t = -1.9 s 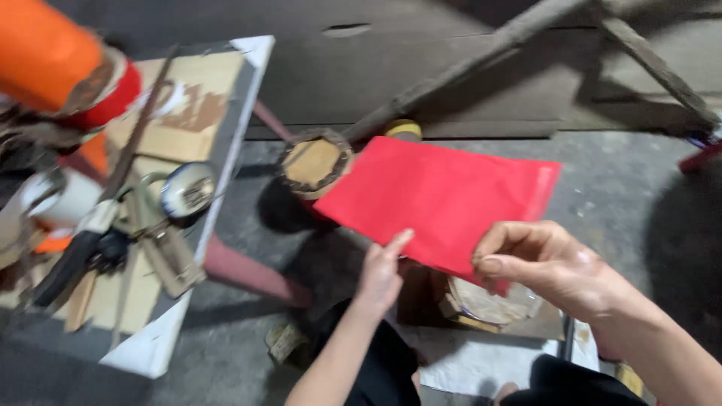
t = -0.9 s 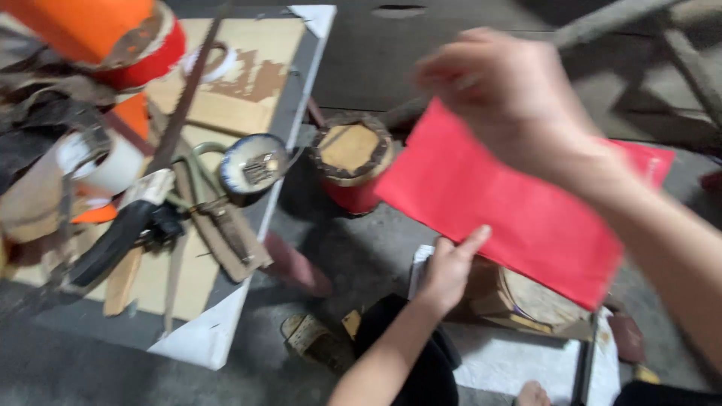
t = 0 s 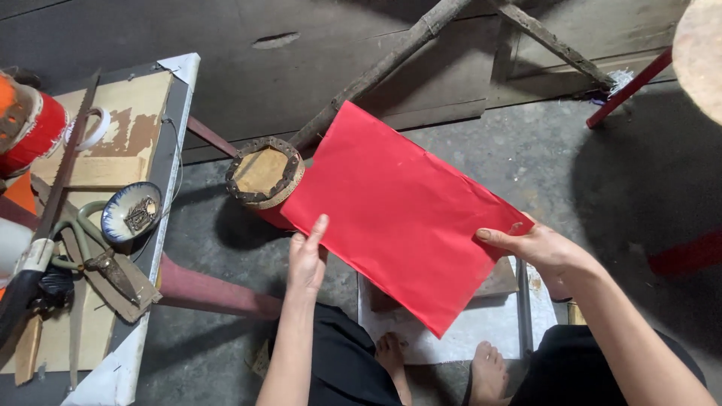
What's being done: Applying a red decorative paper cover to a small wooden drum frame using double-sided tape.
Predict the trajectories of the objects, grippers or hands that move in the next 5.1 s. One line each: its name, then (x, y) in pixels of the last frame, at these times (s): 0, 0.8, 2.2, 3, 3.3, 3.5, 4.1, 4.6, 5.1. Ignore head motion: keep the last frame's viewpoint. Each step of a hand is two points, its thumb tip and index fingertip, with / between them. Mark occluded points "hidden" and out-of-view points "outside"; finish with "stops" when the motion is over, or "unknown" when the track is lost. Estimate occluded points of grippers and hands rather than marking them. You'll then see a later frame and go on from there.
red paper sheet: (404, 214) (287, 284) (415, 195) (494, 130) (468, 166) (468, 184) (414, 166) (373, 140) (418, 184)
left hand: (323, 218)/(322, 214) (250, 232)/(276, 221) (295, 225)/(308, 216) (319, 227)/(273, 197) (369, 214)/(345, 190) (387, 213)/(383, 190) (331, 209)/(348, 178) (345, 207)/(343, 193) (373, 216)/(372, 207)
right hand: (476, 235)/(493, 230) (348, 340)/(327, 318) (489, 200)/(481, 197) (570, 164)/(558, 159) (547, 171)/(537, 173) (543, 179)/(530, 179) (613, 154)/(572, 162) (541, 175)/(509, 179) (489, 213)/(480, 196)

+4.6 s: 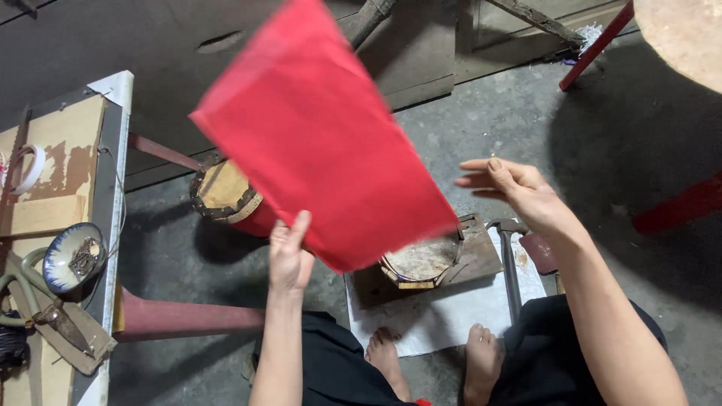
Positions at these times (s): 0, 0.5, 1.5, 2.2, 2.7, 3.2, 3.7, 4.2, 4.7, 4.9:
red paper sheet: (322, 141) (375, 182) (378, 171) (319, 170) (372, 187) (358, 164) (369, 176) (385, 168) (384, 225) (364, 235)
left hand: (303, 215)/(298, 201) (333, 220)/(332, 211) (318, 216)/(314, 210) (293, 209)/(295, 203) (329, 215)/(327, 208) (318, 217)/(313, 206) (321, 217)/(312, 211) (297, 224)/(287, 202) (329, 237)/(337, 216) (304, 238)/(298, 215)
right hand: (494, 158)/(465, 165) (450, 202)/(440, 185) (449, 190)/(440, 184) (509, 145)/(476, 155) (453, 191)/(435, 178) (455, 191)/(440, 175) (462, 196)/(449, 179) (483, 191)/(468, 174) (475, 205)/(453, 196) (511, 160)/(460, 172)

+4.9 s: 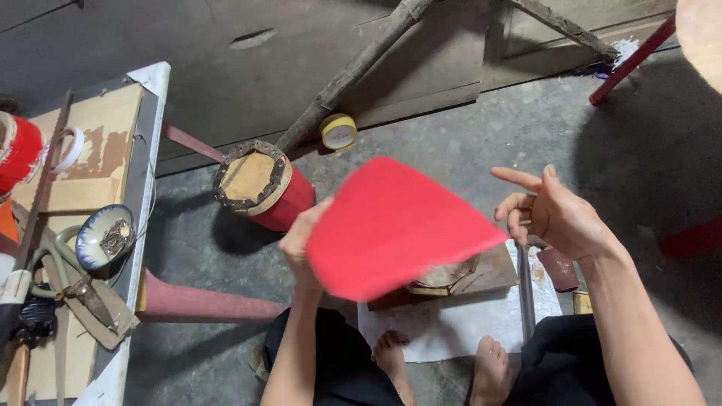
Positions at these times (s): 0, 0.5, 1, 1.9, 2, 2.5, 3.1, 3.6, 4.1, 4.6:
red paper sheet: (395, 229) (333, 163) (313, 189) (337, 207) (336, 211) (321, 212) (346, 211) (377, 192) (359, 172) (342, 248)
bare wooden drum frame: (442, 276) (442, 276) (442, 276) (442, 276) (442, 276) (442, 276) (442, 276) (441, 228) (443, 233) (427, 244)
left hand: (336, 227)/(331, 204) (317, 213)/(320, 210) (310, 220)/(323, 215) (335, 223)/(348, 210) (335, 227)/(346, 214) (323, 228)/(334, 216) (347, 217)/(361, 202) (377, 200)/(378, 211) (381, 180)/(379, 194) (361, 231)/(365, 245)
right hand: (552, 164)/(496, 174) (486, 190)/(466, 187) (502, 249)/(515, 227) (469, 281)/(468, 266) (470, 279)/(467, 270) (472, 268)/(471, 266) (439, 298)/(478, 239) (439, 293)/(480, 241) (461, 252)/(480, 230) (449, 219)/(459, 220)

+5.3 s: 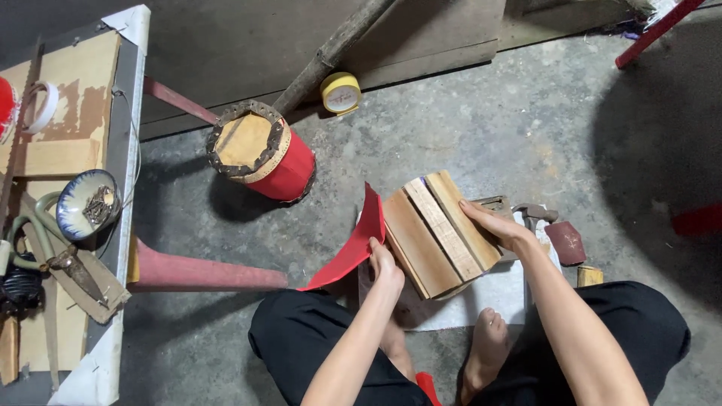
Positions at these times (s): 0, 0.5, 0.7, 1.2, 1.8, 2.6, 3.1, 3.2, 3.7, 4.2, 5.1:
red paper sheet: (353, 245) (352, 233) (337, 209) (416, 143) (423, 137) (417, 141) (361, 156) (363, 173) (369, 174) (365, 181) (364, 164)
bare wooden drum frame: (440, 235) (444, 229) (442, 226) (453, 224) (450, 232) (448, 232) (445, 225) (443, 227) stops
left hand: (369, 229)/(382, 240) (360, 232)/(376, 230) (348, 209)/(360, 212) (425, 141)/(419, 155) (418, 156)/(423, 166) (413, 156)/(419, 166) (366, 168)/(368, 177) (363, 172)/(378, 172) (373, 175)/(392, 175) (369, 177)/(394, 177) (387, 168)/(384, 167)
right hand: (464, 201)/(467, 203) (476, 191)/(478, 194) (509, 194)/(509, 194) (529, 246)/(515, 265) (513, 248)/(492, 251) (511, 249)/(493, 251) (431, 221)/(453, 184) (421, 225)/(445, 185) (419, 226)/(439, 188) (420, 226)/(438, 188) (427, 216)/(440, 186)

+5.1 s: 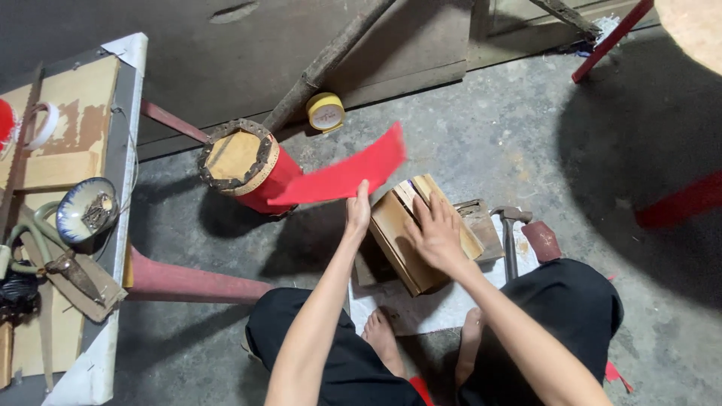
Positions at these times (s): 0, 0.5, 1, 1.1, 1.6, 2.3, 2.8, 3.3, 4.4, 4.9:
red paper sheet: (344, 177) (388, 167) (453, 194) (447, 195) (427, 206) (426, 226) (423, 228) stops
left hand: (365, 180)/(363, 181) (380, 232)/(384, 224) (279, 188)/(331, 179) (328, 210)/(344, 195) (377, 252)/(376, 245) (399, 267)/(395, 261) (381, 249)/(379, 249) (388, 244)/(383, 246) (373, 222)/(368, 211) (368, 221)/(371, 206)
right hand: (405, 224)/(416, 195) (494, 176)/(482, 187) (542, 206)/(533, 201) (525, 225)/(514, 220) (557, 196)/(569, 166) (404, 252)/(409, 213) (405, 252)/(409, 211) (403, 255)/(410, 211) stops

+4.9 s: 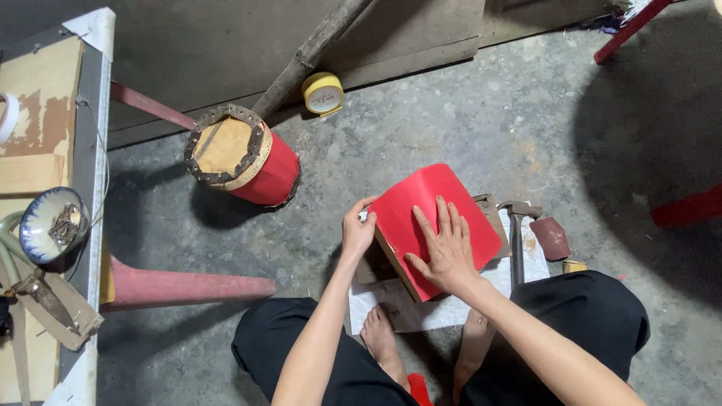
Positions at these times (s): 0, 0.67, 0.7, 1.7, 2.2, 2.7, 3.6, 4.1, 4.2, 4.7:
left hand: (372, 215)/(375, 199) (406, 191)/(406, 179) (409, 192)/(407, 178) (413, 195)/(411, 180) (414, 194)/(412, 179) (418, 195)/(412, 178) (392, 218)/(381, 191) (385, 214)/(383, 197) (383, 212)/(383, 195) (379, 205)/(376, 199)
right hand: (409, 257)/(415, 208) (409, 256)/(415, 207) (409, 256)/(415, 207) (410, 258)/(422, 202) (409, 257)/(427, 201) (407, 255)/(427, 202) (406, 253)/(429, 199) stops

